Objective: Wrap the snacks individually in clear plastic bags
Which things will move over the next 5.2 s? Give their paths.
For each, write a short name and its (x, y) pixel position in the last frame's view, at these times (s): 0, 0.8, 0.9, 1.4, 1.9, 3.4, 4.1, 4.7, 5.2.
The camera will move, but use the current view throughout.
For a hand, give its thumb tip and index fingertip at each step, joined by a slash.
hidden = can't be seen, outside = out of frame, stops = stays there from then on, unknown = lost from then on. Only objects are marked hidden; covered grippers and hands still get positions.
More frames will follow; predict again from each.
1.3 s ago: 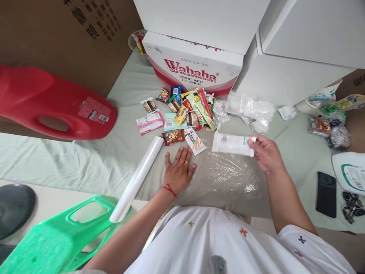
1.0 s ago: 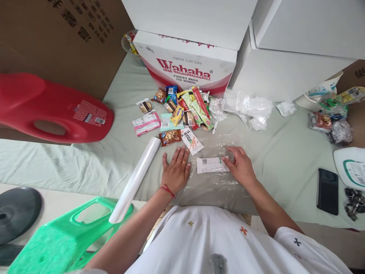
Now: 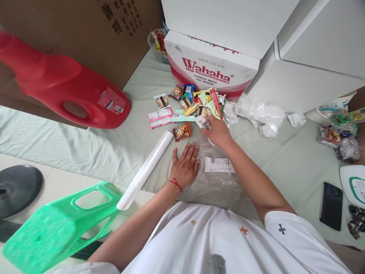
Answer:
white snack packet with printed back: (220, 165) hidden hidden hidden hidden hidden hidden (222, 166) (235, 164)
white snack packet with orange sticks picture: (205, 127) (220, 164) (220, 164) (220, 164) (220, 164) (220, 164) (218, 167) (224, 172) (242, 173)
long red snack packet: (216, 103) (216, 103) (216, 103) (199, 107) (199, 115) stops
small yellow snack packet: (190, 110) (185, 115) stops
right hand: (203, 128)/(205, 120) (219, 140)/(216, 135) (220, 117)/(222, 113) (201, 124)/(198, 117) (222, 115)/(220, 115) (215, 153)/(212, 154) (221, 172)/(218, 159) (225, 175)/(224, 161) (235, 164)/(235, 161)

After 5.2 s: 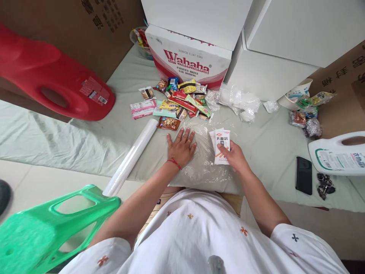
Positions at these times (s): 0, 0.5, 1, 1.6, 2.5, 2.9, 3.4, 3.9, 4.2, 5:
white snack packet with printed back: (219, 145) (206, 146) (207, 147) hidden hidden hidden hidden hidden hidden hidden
white snack packet with orange sticks picture: (222, 146) (210, 144) (212, 152) (212, 152) (212, 152) (214, 154) (214, 155) (210, 155) (205, 155) (205, 154)
clear plastic sheet: (212, 156) (212, 156) (217, 154) (210, 157) (211, 149) (214, 149) (216, 149) (211, 151) (209, 152) (209, 153)
left hand: (196, 143)/(196, 131) (195, 143)/(195, 131) (187, 136)/(181, 125) (186, 154)/(179, 158) (209, 172)/(213, 171) (208, 152)/(211, 143) (206, 148)/(210, 144) (198, 144)/(195, 130) (193, 146)/(195, 126) (187, 140)/(185, 144)
right hand: (219, 143)/(219, 143) (212, 146)/(218, 139) (186, 178)/(188, 169) (222, 190)/(218, 190) (230, 148)/(229, 151) (233, 149)/(232, 149) (215, 134)/(218, 130) (208, 150)/(206, 152) (205, 161)/(201, 160) (205, 163)/(199, 163)

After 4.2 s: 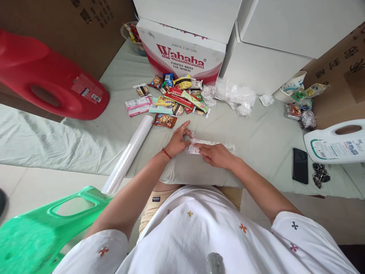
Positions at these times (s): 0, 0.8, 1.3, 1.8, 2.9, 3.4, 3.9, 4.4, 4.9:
white snack packet with orange sticks picture: (202, 148) (203, 147) (202, 146) (208, 148) (201, 144) (206, 148) (207, 147) (201, 147) (197, 158)
clear plastic sheet: (207, 148) (207, 148) (206, 148) (206, 148) (200, 144) (206, 148) (207, 147) (200, 146) (196, 156)
left hand: (191, 142)/(192, 122) (185, 136)/(183, 140) (185, 145)/(182, 146) (198, 147)/(202, 147) (200, 153)/(202, 154) (199, 145)/(200, 148) (200, 144)/(202, 143) (195, 142)/(197, 138) (198, 146)/(199, 143)
right hand: (204, 156)/(199, 156) (203, 158)/(197, 159) (206, 156)/(199, 151) (216, 146)/(210, 145) (204, 143)/(203, 144) (195, 159)/(198, 144) (203, 167)/(197, 161) (199, 153)/(194, 142) (197, 148)/(191, 150)

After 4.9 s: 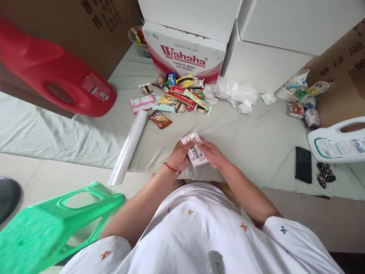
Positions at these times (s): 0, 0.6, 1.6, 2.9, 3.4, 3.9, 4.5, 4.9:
white snack packet with orange sticks picture: (195, 149) (193, 151) (317, 99) (317, 95) stops
clear plastic sheet: (195, 149) (193, 151) (317, 99) (317, 95) stops
clear plastic sheet: hidden hidden hidden (211, 140) (210, 144) (216, 148) (218, 146) (220, 152)
left hand: (198, 140)/(199, 138) (196, 139)/(191, 134) (165, 154)/(167, 152) (200, 138)/(208, 145) (201, 142)/(196, 143) (205, 147)/(209, 148) (203, 143)/(198, 144) (206, 148)/(198, 146)
right hand: (197, 142)/(192, 145) (196, 148)/(197, 148) (321, 101)/(328, 104) (214, 138)/(216, 142) (225, 139)/(224, 142) (221, 146)/(218, 142) (228, 139)/(228, 145) (233, 141)/(234, 145)

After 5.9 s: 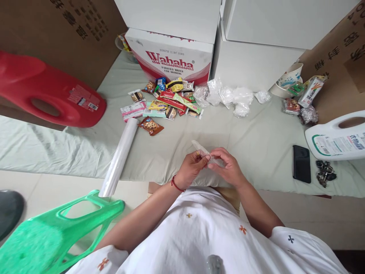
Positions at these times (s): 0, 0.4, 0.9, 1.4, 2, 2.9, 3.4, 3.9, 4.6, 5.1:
clear plastic sheet: (205, 153) (212, 154) (199, 158) (190, 158) (192, 156) (203, 157) (196, 153) (190, 153) (193, 141) (199, 140)
left hand: (212, 156)/(207, 161) (197, 157)/(192, 163) (164, 154)/(159, 154) (224, 166)/(219, 159) (217, 155)/(218, 156) (177, 138)/(178, 141) (175, 129)/(175, 134) (189, 142)/(187, 150) (166, 143)/(162, 143) (186, 151)/(202, 133)
right hand: (210, 164)/(211, 157) (232, 142)/(231, 146) (225, 138)/(226, 141) (218, 132)/(220, 136) (221, 154)/(221, 155) (242, 131)/(244, 134) (205, 146)/(209, 154) (196, 146)/(201, 152) (226, 145)/(229, 150) (225, 148)/(229, 150)

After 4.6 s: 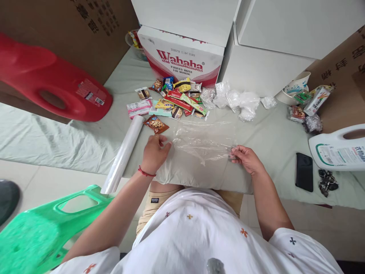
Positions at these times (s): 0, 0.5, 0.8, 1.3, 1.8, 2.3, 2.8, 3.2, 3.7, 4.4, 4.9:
clear plastic sheet: (202, 143) (209, 144) (213, 143) (207, 152) (225, 158) (223, 163) (209, 154) (191, 152) stops
small black and gold snack packet: (200, 115) (200, 115) (200, 115) (200, 115) (200, 115) (200, 115) (200, 115) (200, 115) (200, 115) (202, 123) (195, 152)
left hand: (172, 143)/(167, 142) (191, 152)/(208, 136) (191, 149)/(194, 152) (188, 185)/(187, 181) (183, 166)/(185, 169) (215, 148)/(215, 142) (197, 145)/(193, 133) (185, 141)/(187, 133) (189, 144)/(186, 133) (187, 144)/(186, 133) (184, 142)/(185, 133)
right hand: (231, 149)/(234, 154) (231, 151)/(234, 154) (232, 150)/(236, 154) (232, 149)/(236, 152) (186, 182)/(183, 170) (180, 191)/(177, 179) (168, 200)/(164, 190) (158, 204)/(161, 200) (175, 181)/(171, 185) (197, 128)/(201, 120) (189, 133)/(186, 130)

